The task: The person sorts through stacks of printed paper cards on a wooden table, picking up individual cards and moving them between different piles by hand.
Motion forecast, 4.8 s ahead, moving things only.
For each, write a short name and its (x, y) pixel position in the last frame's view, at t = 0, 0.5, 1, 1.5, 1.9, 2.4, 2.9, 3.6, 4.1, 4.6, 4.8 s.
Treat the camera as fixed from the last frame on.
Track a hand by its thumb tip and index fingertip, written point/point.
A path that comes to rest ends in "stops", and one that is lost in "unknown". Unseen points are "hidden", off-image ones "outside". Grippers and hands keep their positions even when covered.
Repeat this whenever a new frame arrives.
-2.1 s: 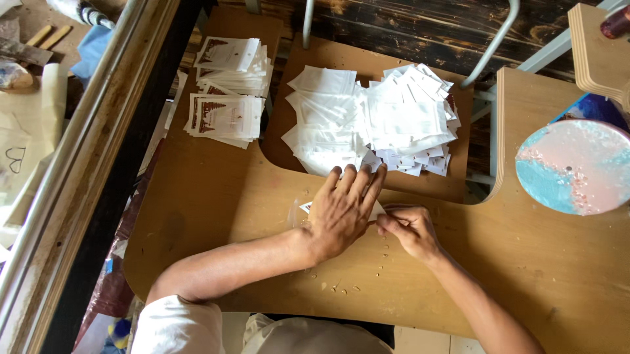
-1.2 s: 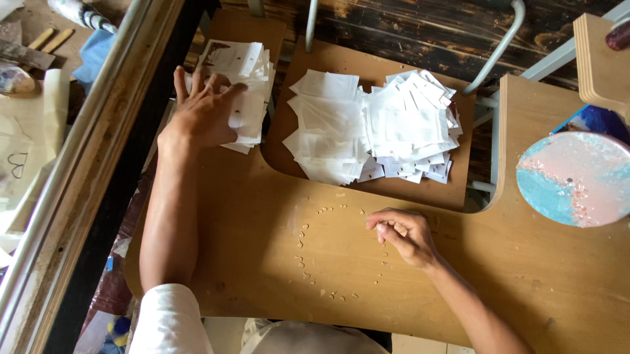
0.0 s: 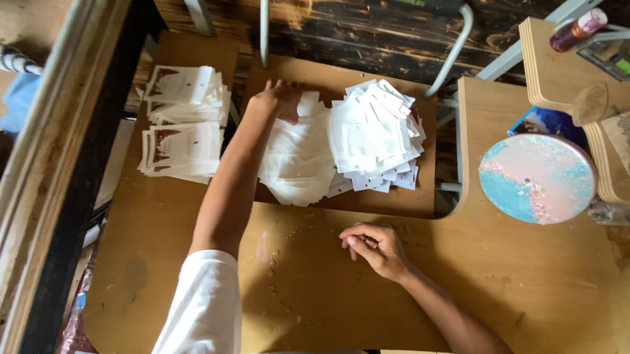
translucent white plastic pouch: (296, 104) (320, 129) (330, 236) (330, 234) (326, 237) (324, 220) stops
white card with red trees: hidden hidden (392, 192) (395, 192) (418, 206) (393, 220) (381, 219) (373, 228) (370, 238) stops
left hand: (294, 122)/(302, 88) (324, 158)/(331, 105) (339, 275)/(360, 217) (354, 273)/(361, 222) (353, 274)/(361, 221) (351, 264)/(349, 201) (355, 258)/(348, 202) (355, 254)/(348, 202) (356, 261)/(353, 207) (354, 259)/(362, 220) (351, 249)/(360, 216)
right hand: (352, 239)/(342, 238) (360, 225)/(354, 218) (390, 206)/(387, 194) (400, 193)/(409, 195) (436, 202)/(444, 197) (410, 214)/(419, 203) (399, 217)/(408, 205) (387, 224)/(396, 210) (367, 239)/(361, 224) (369, 238)/(367, 225) (369, 238)/(365, 228)

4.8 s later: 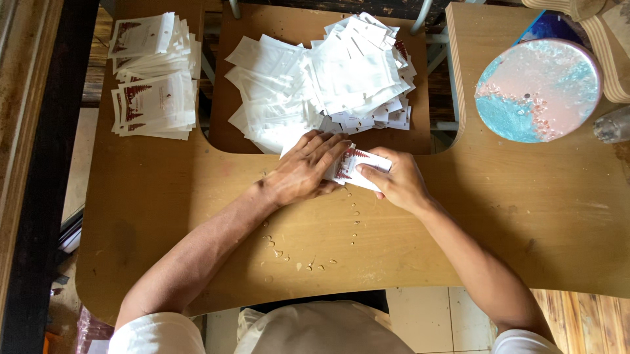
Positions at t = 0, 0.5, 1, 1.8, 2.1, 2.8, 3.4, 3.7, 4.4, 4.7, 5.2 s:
translucent white plastic pouch: (316, 157) (316, 156) (315, 155) (316, 156) (320, 164) (345, 148) (348, 158) (354, 169) (352, 166) (352, 156) (339, 196)
white card with red trees: (362, 169) (363, 164) (359, 162) (360, 163) (358, 174) (374, 159) (360, 162) (357, 168) (351, 166) (347, 155) (336, 201)
left hand: (344, 185)/(348, 143) (344, 181)/(349, 142) (345, 182)/(343, 138) (347, 186)/(345, 137) (349, 197)/(354, 155) (339, 157)/(334, 151) (344, 162)/(330, 171) (339, 177)/(323, 184) (340, 166)/(321, 178) (337, 150)/(330, 164) (341, 175)/(340, 175)
right hand: (361, 171)/(357, 162) (365, 166)/(362, 157) (348, 189)/(367, 131) (370, 162)/(365, 150) (353, 171)/(360, 172) (359, 157)/(370, 164) (356, 167)/(365, 173) (355, 172)/(368, 174) (358, 168)/(365, 170) (374, 154)/(374, 168) (344, 181)/(359, 194)

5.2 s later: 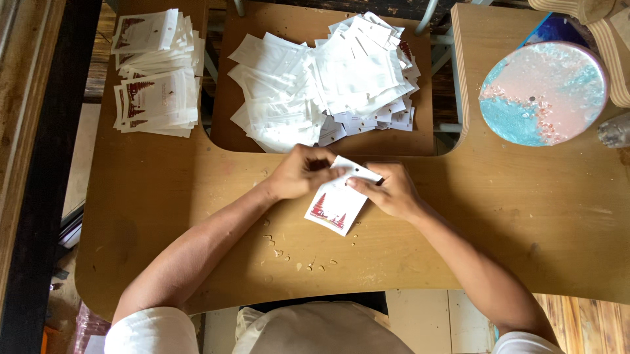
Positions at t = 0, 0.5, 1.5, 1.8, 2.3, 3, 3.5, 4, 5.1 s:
translucent white plastic pouch: (343, 195) (341, 191) (283, 130) (151, 19) (156, 26) (152, 29) stops
white card with red trees: (339, 201) (338, 197) (279, 131) (146, 22) (152, 29) (148, 30) stops
translucent white plastic pouch: hidden hidden hidden hidden hidden hidden (278, 57) (278, 56) (325, 172)
left hand: (345, 175)/(343, 174) (339, 163)/(342, 173) (305, 169)/(305, 103) (169, 54)/outside (164, 56)/outside (213, 50)/outside (268, 75)/(291, 41) (267, 68)/(270, 72) (347, 213)/(340, 185)
right hand: (348, 181)/(362, 194) (362, 177)/(367, 188) (343, 187)/(331, 193) (339, 186)/(331, 189) (341, 181)/(333, 188) (341, 181)/(334, 188) (341, 180)/(335, 189) (345, 179)/(336, 185) (380, 133)/(377, 125)

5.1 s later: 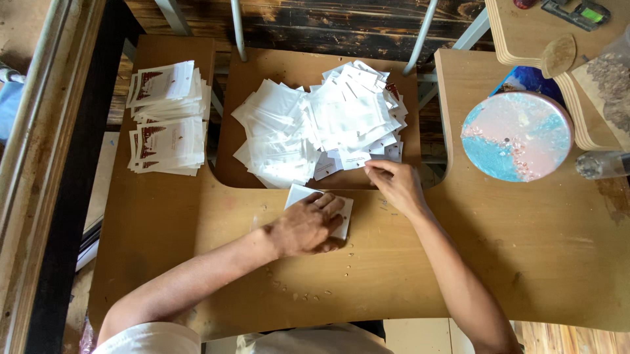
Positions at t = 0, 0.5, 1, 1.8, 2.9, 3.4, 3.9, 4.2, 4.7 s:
translucent white plastic pouch: (319, 210) (318, 217) (318, 216) (310, 193) (315, 205) (317, 205) (319, 208) (323, 214) (340, 194)
white card with red trees: (356, 158) (377, 178) (366, 184) (366, 187) (366, 204) (362, 205) (359, 205) (360, 212) (365, 199)
left hand: (339, 248)/(333, 223) (341, 249)/(346, 208) (341, 240)/(343, 196) (336, 214)/(336, 177) (341, 223)/(344, 189) (341, 224)/(343, 190) (345, 228)/(347, 192) (350, 236)/(355, 203) (324, 191)/(323, 185)
right hand: (369, 175)/(367, 166) (391, 166)/(397, 162) (387, 171)/(383, 168) (379, 180)/(384, 168) (362, 205)/(357, 193) (361, 208)/(358, 196) (365, 199)/(362, 181) (351, 209)/(348, 204) (359, 199)/(365, 203)

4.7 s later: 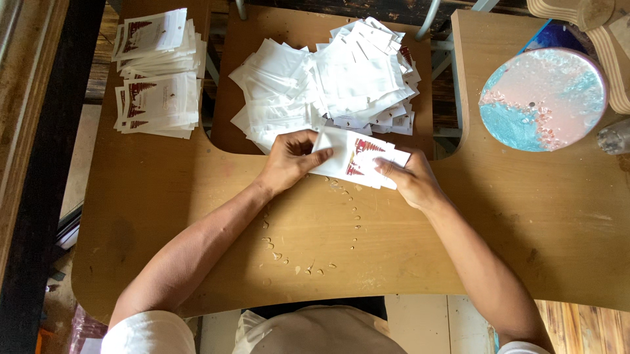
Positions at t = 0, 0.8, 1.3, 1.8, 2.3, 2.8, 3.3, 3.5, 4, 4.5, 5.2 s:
translucent white plastic pouch: (349, 157) (350, 173) (349, 174) (353, 178) (351, 176) (344, 166) (332, 206) (329, 203) (267, 144) (155, 80) (163, 98)
white card with red trees: (377, 163) (370, 174) (360, 173) (353, 177) (348, 176) (340, 166) (327, 211) (325, 208) (262, 147) (151, 80) (156, 98)
left hand: (332, 153)/(331, 147) (338, 169)/(339, 167) (333, 169)/(335, 167) (344, 169)/(341, 174) (344, 173)/(341, 177) (337, 160)/(335, 166) (349, 187)/(339, 192) (345, 180)/(334, 190) (252, 137)/(275, 119) (153, 58)/(172, 58) (269, 84)/(280, 32)
right hand: (370, 162)/(377, 168) (365, 175)/(372, 181) (375, 181)/(386, 189) (348, 183)/(366, 186) (356, 185)/(366, 181) (371, 159)/(370, 150) (349, 186)/(351, 182) (348, 186)/(349, 182) (345, 193)/(343, 194) (343, 186)/(339, 189) (348, 181)/(344, 185)

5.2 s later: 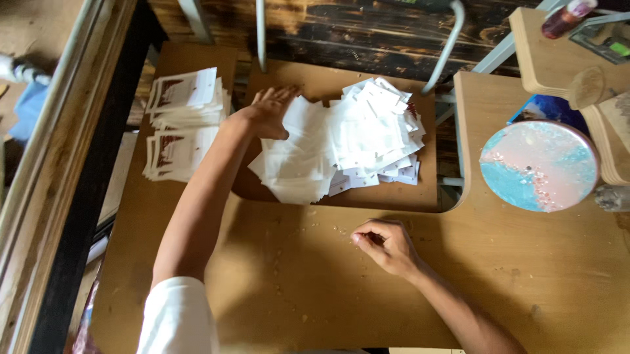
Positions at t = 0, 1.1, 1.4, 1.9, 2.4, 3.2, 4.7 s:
translucent white plastic pouch: (295, 118) (316, 170) (338, 228) (330, 227) (331, 228) (330, 216) (329, 226)
white card with red trees: hidden hidden hidden hidden (393, 183) (391, 196) (367, 229)
left hand: (284, 135)/(297, 90) (315, 195)/(315, 145) (349, 258)/(359, 208) (347, 260)/(351, 205) (358, 257)/(355, 201) (356, 242)/(347, 192) (358, 250)/(359, 205)
right hand: (355, 237)/(351, 239) (364, 224)/(356, 225) (365, 225)/(362, 232) (380, 198)/(379, 184) (381, 196)/(377, 188) (410, 193)/(415, 185) (368, 230)/(365, 214)

